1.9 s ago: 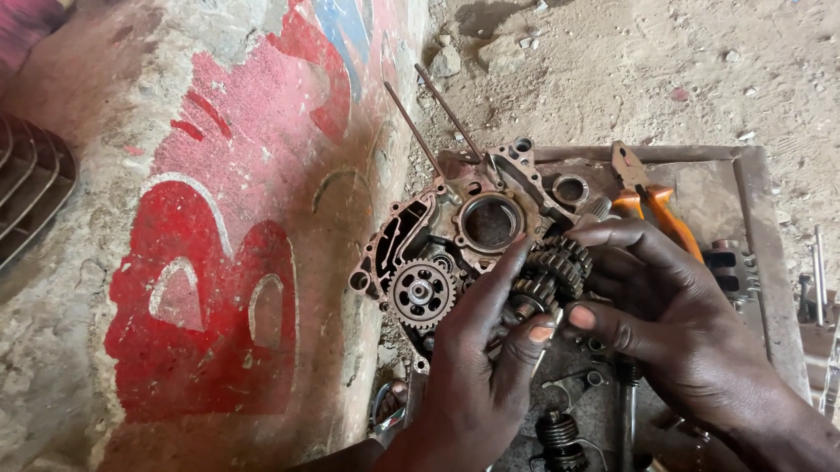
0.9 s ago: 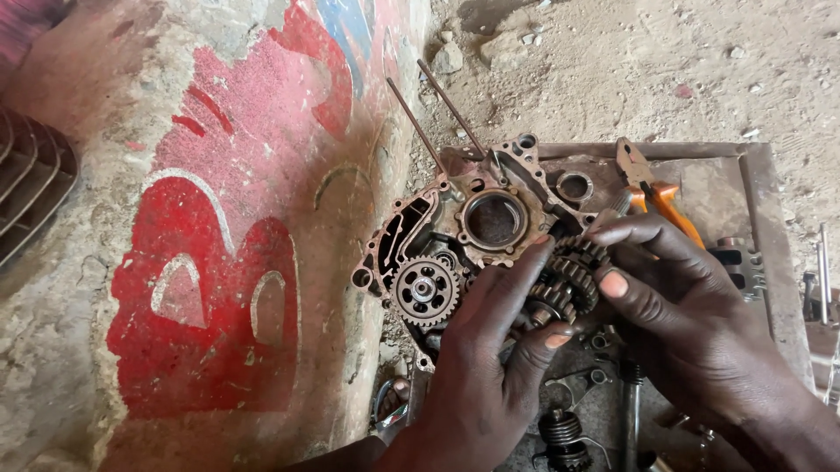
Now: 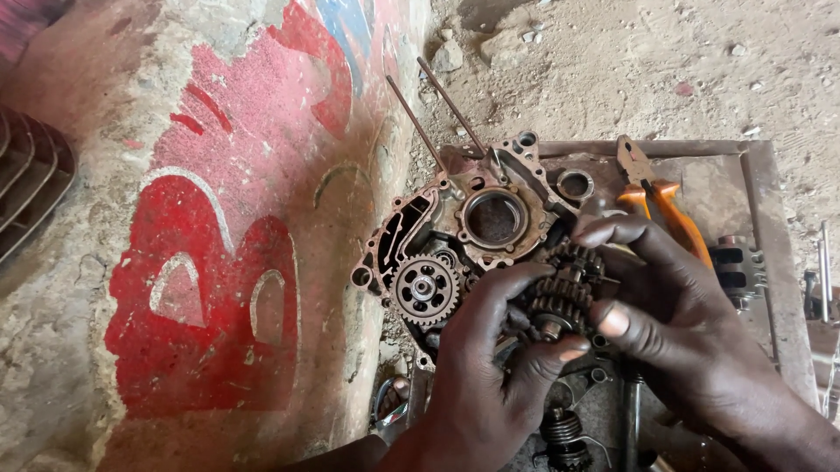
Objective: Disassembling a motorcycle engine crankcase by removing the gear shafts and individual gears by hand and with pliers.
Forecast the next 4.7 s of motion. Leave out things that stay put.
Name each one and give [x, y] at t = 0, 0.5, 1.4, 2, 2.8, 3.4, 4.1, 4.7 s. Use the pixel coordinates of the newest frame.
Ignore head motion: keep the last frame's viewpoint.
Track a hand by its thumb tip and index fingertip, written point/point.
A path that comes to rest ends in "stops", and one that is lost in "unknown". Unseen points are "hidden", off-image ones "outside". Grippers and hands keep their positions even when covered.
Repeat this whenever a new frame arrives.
long splined gear shaft: [572, 275] [572, 290] [584, 264] [573, 259] [598, 283] [605, 275] [605, 279] [609, 290]
left hand: [575, 335]/[548, 265] [591, 355]/[552, 288] [554, 335]/[558, 277] [543, 309]/[576, 302] [556, 321]/[551, 260] [556, 326]/[513, 243] [529, 312]/[510, 249] [528, 316]/[487, 239]
right hand: [597, 314]/[581, 243] [585, 335]/[551, 254] [570, 337]/[574, 240] [543, 344]/[553, 266] [582, 308]/[551, 294] [632, 304]/[545, 236] [654, 291]/[579, 283] [599, 309]/[553, 279]

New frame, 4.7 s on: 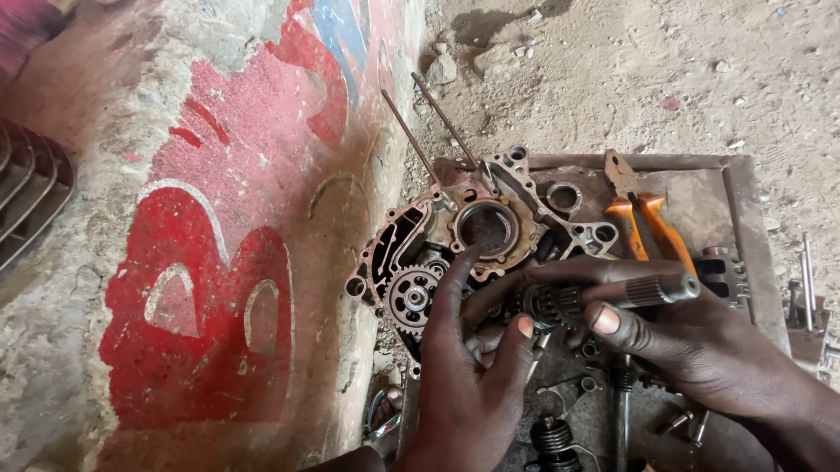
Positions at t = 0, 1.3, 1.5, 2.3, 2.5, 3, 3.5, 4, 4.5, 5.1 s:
long splined gear shaft: [597, 298] [647, 262] [650, 258] [628, 258] [619, 259] [609, 260] [573, 265] [566, 276] [551, 306] [592, 257]
crankcase half with two long studs: [466, 273] [466, 273] [466, 273] [467, 281] [468, 279] [469, 270] [451, 270] [448, 282] [430, 283] [431, 283]
left hand: [519, 324]/[479, 248] [453, 282]/[431, 216] [320, 215]/[307, 197] [366, 233]/[379, 238] [374, 225]/[381, 217] [392, 237]/[403, 232] [396, 248]/[395, 248] [403, 252]/[401, 248] [380, 236]/[381, 255] [392, 242]/[388, 242]
right hand: [588, 316]/[543, 287] [616, 266]/[571, 217] [615, 261]/[567, 237] [695, 226]/[563, 222] [741, 220]/[557, 222] [601, 265]/[548, 224] [522, 283]/[493, 243] [501, 291]/[484, 233] [488, 297]/[479, 246] [605, 200]/[535, 202]

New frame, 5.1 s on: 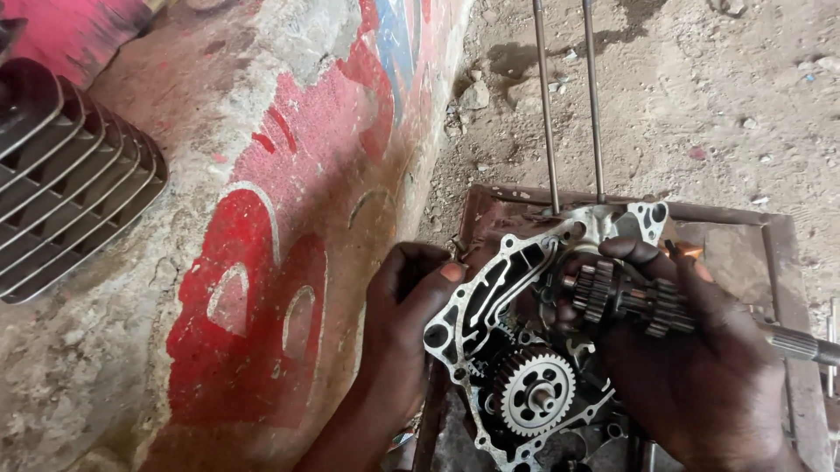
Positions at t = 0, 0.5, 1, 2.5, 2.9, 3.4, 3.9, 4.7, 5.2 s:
long splined gear shaft: [669, 312] hidden hidden [593, 320] [582, 317] [602, 293] [733, 268] [733, 301] [709, 332]
crankcase half with two long studs: [545, 328] [545, 333] [552, 334] [545, 329] [525, 327] [528, 316] [537, 317] stops
left hand: [457, 270]/[448, 268] [511, 308]/[463, 273] [508, 319]/[518, 289] [505, 304]/[496, 288] [491, 294]/[477, 263] [465, 258]/[444, 227] [444, 248]/[431, 224] [429, 247]/[424, 228] [420, 247]/[423, 228]
right hand: [687, 258]/[613, 251] [591, 341]/[568, 279] [611, 336]/[570, 280] [617, 311]/[585, 280] [614, 309]/[582, 277] [633, 293]/[588, 260] [789, 224]/[729, 236] [706, 278]/[690, 281] [663, 348]/[675, 332]

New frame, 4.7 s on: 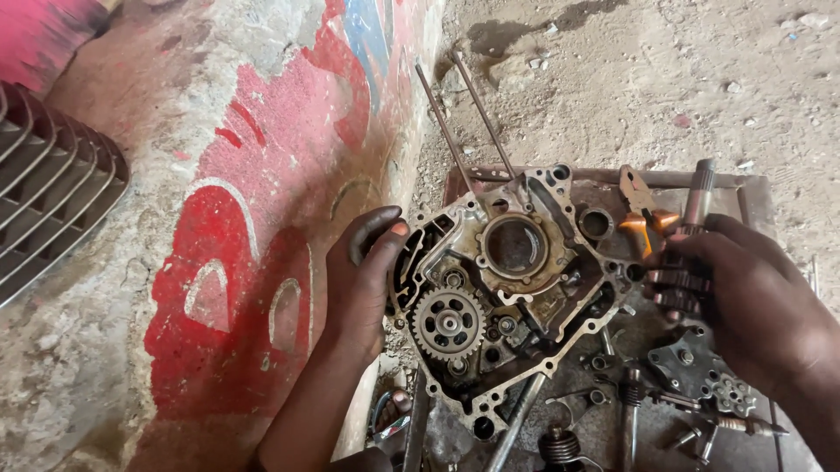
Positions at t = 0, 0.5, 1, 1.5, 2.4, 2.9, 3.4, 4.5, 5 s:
long splined gear shaft: [684, 256] [662, 286] [641, 295] [642, 320] stops
crankcase half with two long studs: [503, 291] [503, 290] [500, 292] [491, 290] [485, 289] [493, 288] [503, 281] stops
gear shaft with large perforated gear: [448, 321] [448, 321] [448, 321] [448, 321] [448, 321] [448, 321] [448, 321] [448, 321] [444, 303]
left hand: [403, 229]/[399, 211] [395, 229]/[398, 210] [390, 233]/[396, 220] [386, 235]/[393, 225] [399, 264]/[420, 277] [421, 257]/[438, 273] [437, 257]/[439, 267] [435, 246]/[439, 273] [424, 250]/[430, 261]
right hand: [676, 240]/[662, 244] [638, 311]/[651, 295] [619, 337]/[631, 223] [612, 301]/[617, 262] [483, 351]/[484, 322] [500, 344]/[490, 311] [498, 339]/[499, 307] [491, 340]/[498, 291] [435, 350]/[427, 250]

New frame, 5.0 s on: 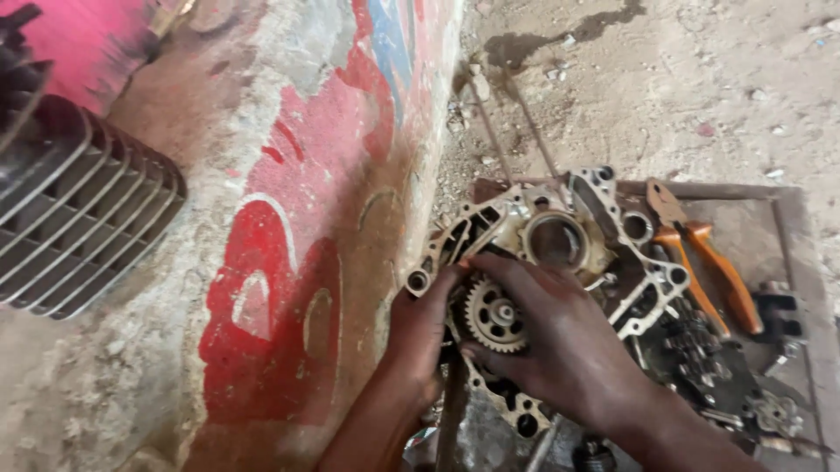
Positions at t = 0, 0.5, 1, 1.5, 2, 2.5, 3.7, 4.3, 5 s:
gear shaft with large perforated gear: [499, 315] [501, 311] [506, 313] [509, 315] [510, 312] [513, 315] [515, 319] [513, 315] [525, 302]
left hand: [461, 261]/[464, 271] [469, 253]/[459, 260] [469, 252]/[458, 267] [470, 250]/[419, 257] [466, 248]/[451, 254] [468, 249]/[438, 254] [474, 250]/[467, 261] [474, 247]/[467, 264] [471, 248]/[441, 253]
right hand: [473, 359]/[466, 261] [483, 364]/[472, 266] [511, 362]/[489, 265] [508, 363]/[506, 275] [507, 360]/[504, 270] [508, 358]/[507, 271] [500, 364]/[511, 273] [493, 362]/[507, 274] [508, 351]/[522, 269]

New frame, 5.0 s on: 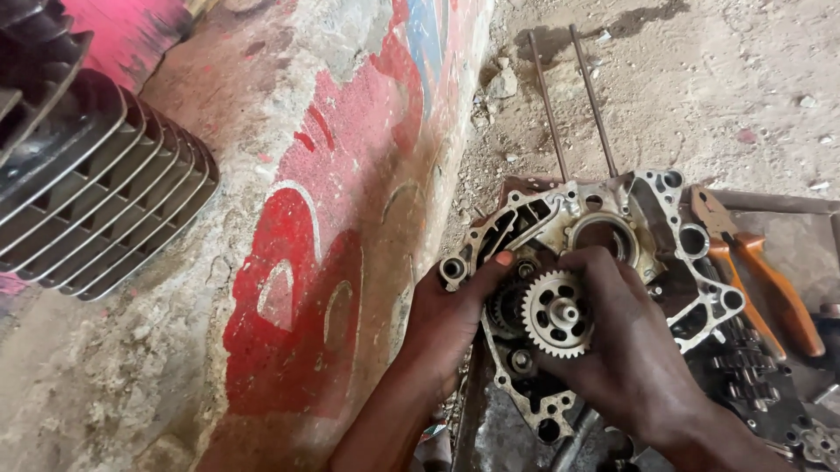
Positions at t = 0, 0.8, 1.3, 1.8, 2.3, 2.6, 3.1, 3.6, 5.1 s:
crankcase half with two long studs: [584, 291] [557, 292] [555, 294] [567, 294] stops
gear shaft with large perforated gear: [558, 313] [643, 243] [670, 239] [628, 271] [600, 273] [604, 287] [615, 280] [607, 285] [657, 267]
left hand: [510, 255]/[471, 257] [494, 253]/[448, 281] [485, 264]/[434, 286] [597, 310]/[579, 245] [588, 304]/[573, 255] [600, 316]/[581, 251] [591, 325]/[584, 238] [598, 321]/[579, 252] [516, 329]/[537, 303]
right hand: [537, 364]/[557, 279] [629, 249]/[647, 227] [665, 242]/[627, 222] [651, 259]/[577, 234] [647, 266]/[613, 225] [613, 292]/[601, 244] [606, 284]/[614, 240] [609, 290]/[605, 234] [644, 272]/[648, 227]

